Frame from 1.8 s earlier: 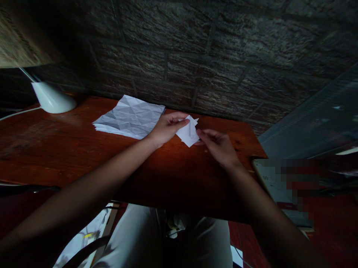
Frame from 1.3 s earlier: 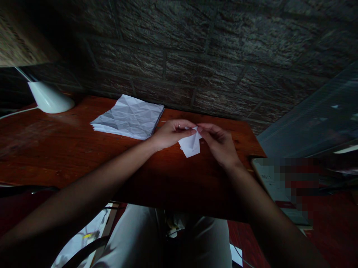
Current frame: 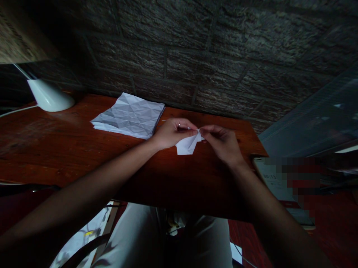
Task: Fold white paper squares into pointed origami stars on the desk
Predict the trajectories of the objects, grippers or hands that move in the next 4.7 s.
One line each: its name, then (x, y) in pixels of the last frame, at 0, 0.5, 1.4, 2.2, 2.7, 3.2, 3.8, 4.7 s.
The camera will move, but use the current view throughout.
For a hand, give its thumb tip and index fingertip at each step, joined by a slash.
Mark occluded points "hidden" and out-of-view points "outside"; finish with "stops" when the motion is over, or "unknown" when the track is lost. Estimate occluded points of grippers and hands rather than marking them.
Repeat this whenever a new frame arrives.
folded white paper origami star: (189, 144) (191, 142) (191, 142) (192, 140) (191, 140) (192, 140) (192, 140) (190, 134)
left hand: (198, 133)/(197, 132) (200, 138)/(198, 130) (200, 138)/(199, 127) (198, 139)/(199, 125) (198, 137)/(199, 124) (198, 137)/(199, 124) (199, 137)/(199, 124) (196, 129)/(194, 119)
right hand: (198, 131)/(197, 131) (200, 130)/(197, 128) (200, 130)/(199, 131) (203, 130)/(202, 131) (200, 133)/(200, 134) (201, 130)/(199, 134) (198, 131)/(199, 133) (191, 135)/(198, 122)

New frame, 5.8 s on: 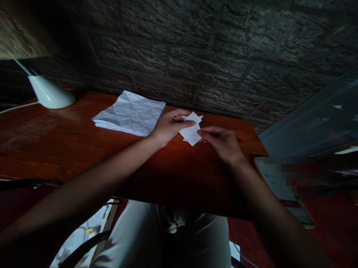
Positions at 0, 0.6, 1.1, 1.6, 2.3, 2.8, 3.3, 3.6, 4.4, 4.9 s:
folded white paper origami star: (191, 129) (191, 129) (190, 126) (197, 131) (199, 121) (197, 122) (203, 124) (203, 128) (203, 129) (201, 125)
left hand: (196, 123)/(193, 115) (197, 125)/(194, 118) (192, 120)/(186, 117) (192, 127)/(193, 117) (192, 120)/(188, 115) (192, 123)/(194, 118) (198, 131)/(200, 119) (202, 133)/(199, 132) (205, 139)/(199, 134) (201, 135)/(199, 122)

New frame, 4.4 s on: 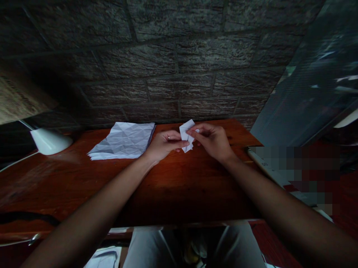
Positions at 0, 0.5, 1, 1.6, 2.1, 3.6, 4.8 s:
folded white paper origami star: (187, 136) (184, 132) (185, 134) (185, 136) (180, 131) (175, 126) (174, 126)
left hand: (191, 144)/(186, 141) (187, 141)/(183, 130) (188, 140)/(184, 138) (190, 142)/(184, 140) (186, 136)/(178, 137) (184, 131)/(174, 133) (183, 131)/(173, 134)
right hand: (186, 131)/(188, 132) (188, 136)/(186, 128) (187, 133)/(188, 132) (186, 132)/(189, 133) (187, 129)/(192, 124) (181, 138)/(183, 133) (181, 139)/(186, 136)

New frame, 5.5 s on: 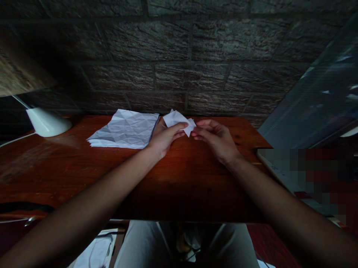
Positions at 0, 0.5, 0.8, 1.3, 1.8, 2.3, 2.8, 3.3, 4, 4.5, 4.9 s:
folded white paper origami star: (179, 121) (185, 125) (189, 126) (191, 131) (192, 131) (190, 132) (187, 138) stops
left hand: (189, 123)/(180, 117) (193, 127)/(185, 120) (191, 123)/(184, 116) (192, 128)/(190, 128) (192, 129)/(191, 129) (193, 128)/(194, 129) (195, 130)/(192, 127) (196, 132)/(192, 128) (195, 132)/(192, 130) (195, 130)/(191, 130) (194, 128)/(190, 132)
right hand: (192, 128)/(196, 125) (193, 127)/(195, 123) (196, 124)/(197, 123) (195, 125)/(195, 125) (196, 125)/(194, 125) (193, 128)/(188, 127) (192, 131)/(192, 119) (192, 131)/(194, 127) (191, 132)/(192, 125) (189, 131)/(197, 126) (189, 130)/(197, 126)

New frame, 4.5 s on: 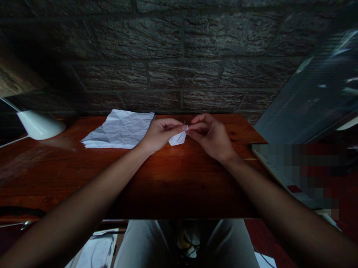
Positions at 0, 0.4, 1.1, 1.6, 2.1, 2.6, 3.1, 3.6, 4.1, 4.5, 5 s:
folded white paper origami star: (179, 136) (179, 137) (178, 139) (181, 138) (182, 137) (183, 136) (182, 140) (181, 139) (182, 146) (181, 144) (180, 136)
left hand: (188, 128)/(185, 128) (188, 126)/(185, 130) (187, 127)/(186, 128) (185, 126)/(184, 131) (187, 130)/(186, 132) (188, 127)/(186, 132) (187, 132)/(185, 131) (189, 130)/(188, 124) (186, 135)/(183, 135) (187, 136)/(185, 130) (185, 129)/(181, 118)
right hand: (183, 129)/(190, 124) (182, 129)/(191, 124) (183, 128)/(191, 122) (185, 128)/(185, 123) (188, 124)/(187, 126) (189, 121)/(188, 124) (186, 126)/(184, 127) (186, 124)/(183, 126) (184, 129)/(181, 131) (184, 127)/(184, 129) (181, 134)/(185, 126)

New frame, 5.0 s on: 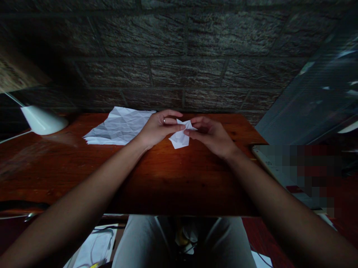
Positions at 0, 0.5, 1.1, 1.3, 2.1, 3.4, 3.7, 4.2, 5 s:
folded white paper origami star: (182, 135) (185, 135) (186, 135) (187, 134) (186, 135) (186, 136) (187, 135) (186, 133) (187, 113)
left hand: (186, 128)/(183, 117) (189, 130)/(186, 125) (190, 129)/(182, 129) (190, 129)/(183, 128) (187, 128)/(186, 124) stops
right hand: (182, 132)/(187, 124) (186, 125)/(188, 125) (186, 125)/(188, 123) (187, 125)/(188, 123) (184, 127)/(185, 127) (184, 126)/(184, 127) (183, 128)/(187, 124) (190, 129)/(186, 125) (191, 122)/(189, 121)

